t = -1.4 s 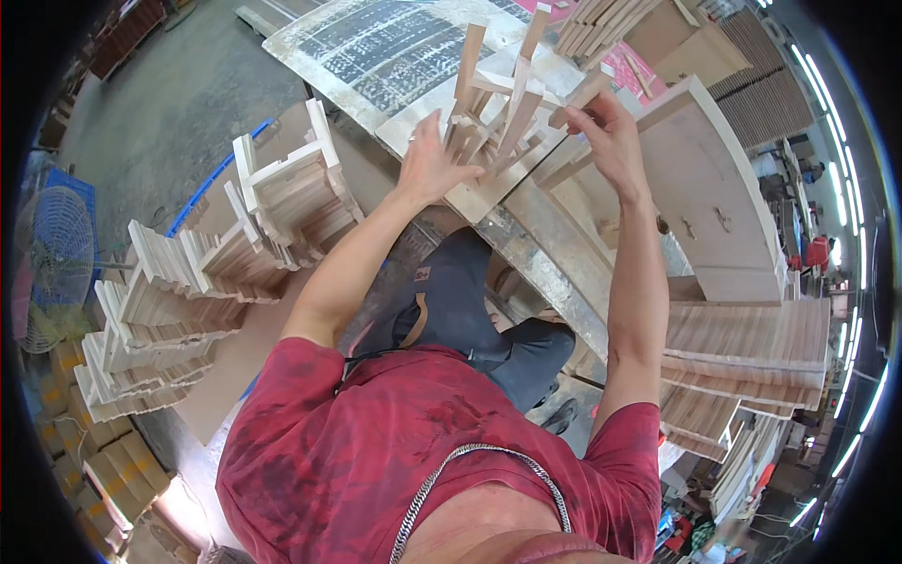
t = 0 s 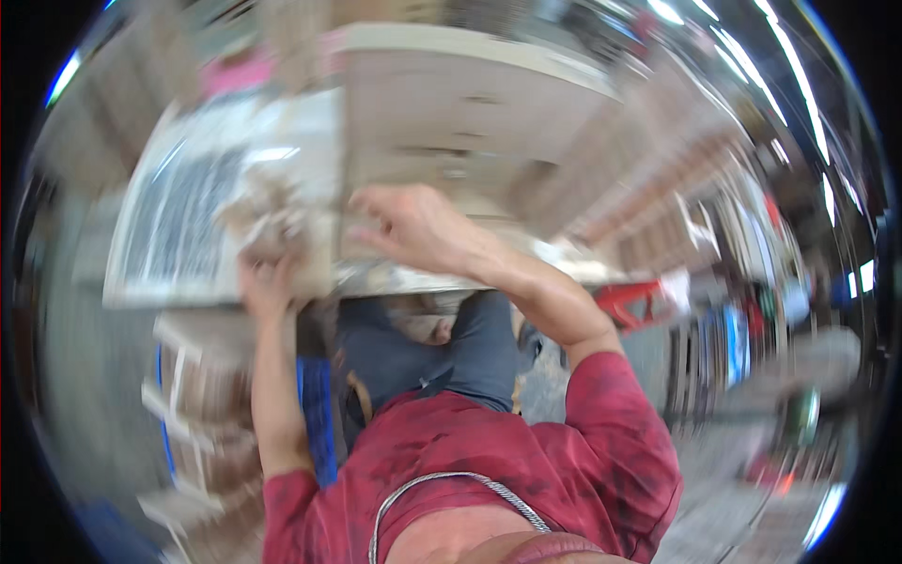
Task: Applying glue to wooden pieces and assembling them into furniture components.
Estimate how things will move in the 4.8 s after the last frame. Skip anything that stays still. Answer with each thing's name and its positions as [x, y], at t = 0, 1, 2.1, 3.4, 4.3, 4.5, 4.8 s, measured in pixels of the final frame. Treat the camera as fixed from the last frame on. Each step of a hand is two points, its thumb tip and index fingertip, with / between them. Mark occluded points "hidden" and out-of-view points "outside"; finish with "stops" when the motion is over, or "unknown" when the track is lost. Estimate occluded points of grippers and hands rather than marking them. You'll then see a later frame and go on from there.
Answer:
H-shaped wooden frame: hidden [180, 373] [402, 295] [372, 300] [247, 182] [249, 188] [260, 182]
H-shaped wooden frame: hidden hidden [427, 298] [412, 291] [271, 185] stops
left hand: [290, 255]/[263, 247] [189, 403]/[168, 392] [407, 329]/[401, 323] [388, 325]/[382, 303] [287, 247]/[255, 240] stops

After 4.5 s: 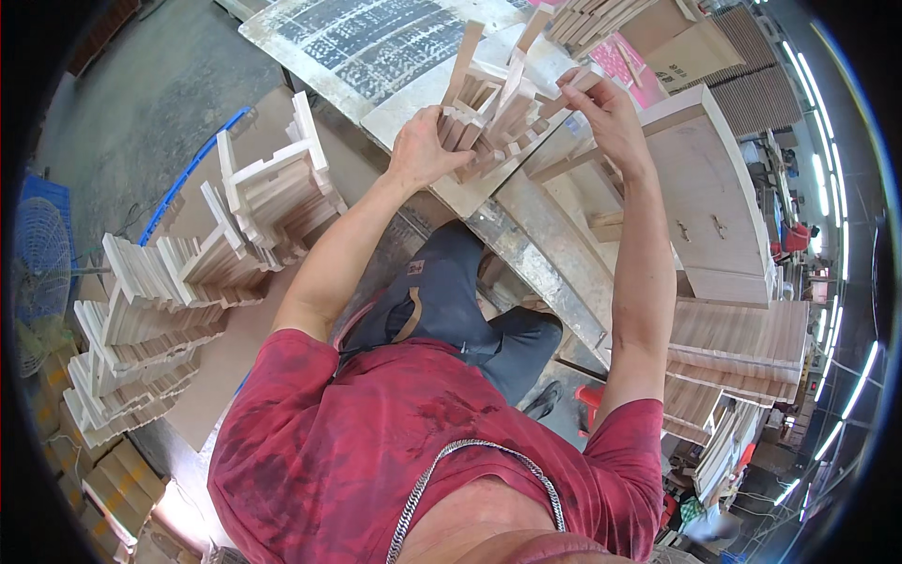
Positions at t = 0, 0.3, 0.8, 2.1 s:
H-shaped wooden frame: [493, 82] [508, 88] [494, 93] [500, 112]
H-shaped wooden frame: [519, 104] [526, 110] [516, 108] [518, 129]
left hand: [468, 153]/[445, 117] [469, 156]/[443, 113] [472, 160]/[445, 116] [477, 46]/[506, 75]
right hand: [567, 90]/[564, 83] [570, 114]/[566, 107] [557, 103]/[556, 104] [562, 126]/[558, 126]

